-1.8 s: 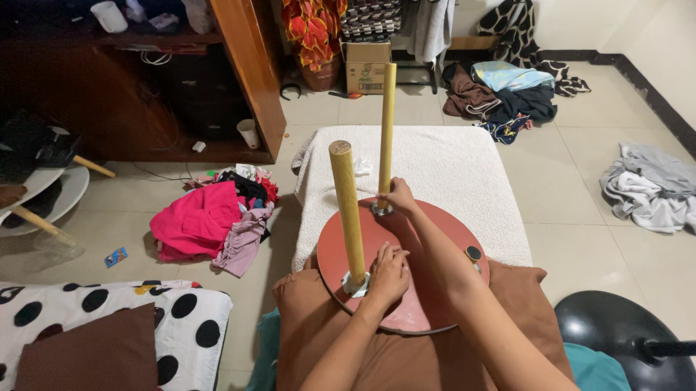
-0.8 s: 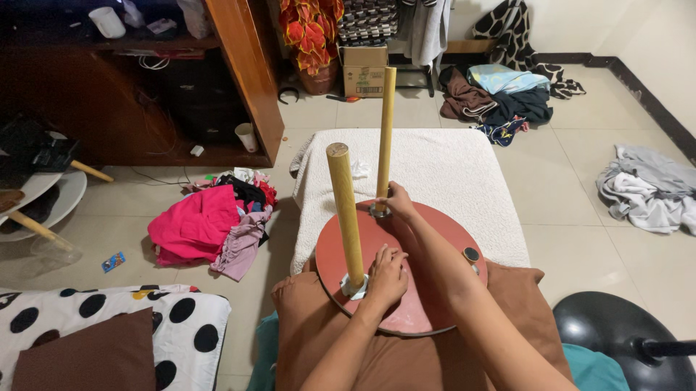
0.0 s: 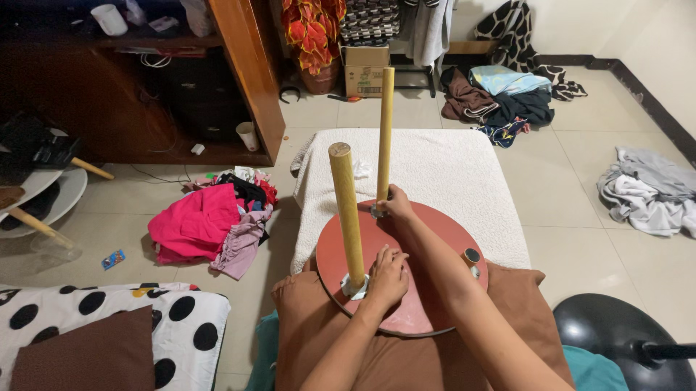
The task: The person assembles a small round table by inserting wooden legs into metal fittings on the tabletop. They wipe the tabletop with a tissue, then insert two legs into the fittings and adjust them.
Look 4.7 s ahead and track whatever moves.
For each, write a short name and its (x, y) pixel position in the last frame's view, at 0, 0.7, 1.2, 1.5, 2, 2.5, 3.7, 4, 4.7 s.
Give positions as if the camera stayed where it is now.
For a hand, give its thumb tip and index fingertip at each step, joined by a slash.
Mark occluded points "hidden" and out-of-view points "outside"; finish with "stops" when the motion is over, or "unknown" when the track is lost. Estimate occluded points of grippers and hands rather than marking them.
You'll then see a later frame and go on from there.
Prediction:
right hand: (378, 200)/(381, 191) (378, 208)/(384, 192) (403, 235)/(402, 226) (451, 250)/(465, 242) (455, 249)/(468, 248) (454, 249)/(460, 243) (470, 259)/(461, 249) (463, 247)/(476, 243) (462, 245)/(474, 240)

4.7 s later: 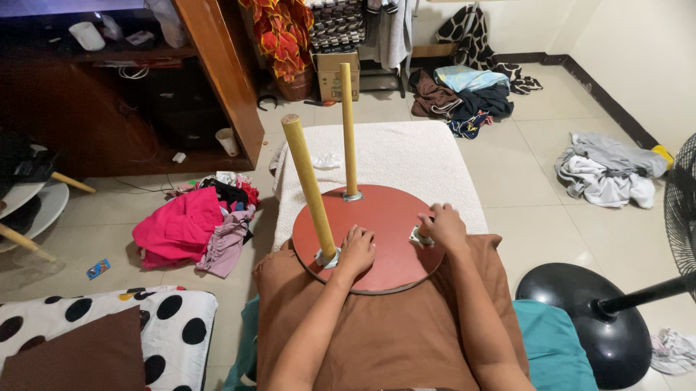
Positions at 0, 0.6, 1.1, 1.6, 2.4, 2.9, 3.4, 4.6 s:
short brown tubular leg: (425, 229) (425, 228) (427, 227) (426, 228) (428, 225) (426, 228) (428, 227) (444, 199)
right hand: (421, 216)/(432, 212) (425, 226)/(422, 223) (435, 231)/(423, 219) (426, 214)/(432, 212) (420, 224)/(431, 217) (428, 218)/(419, 214) (435, 232)/(419, 219) (434, 198)/(445, 191)

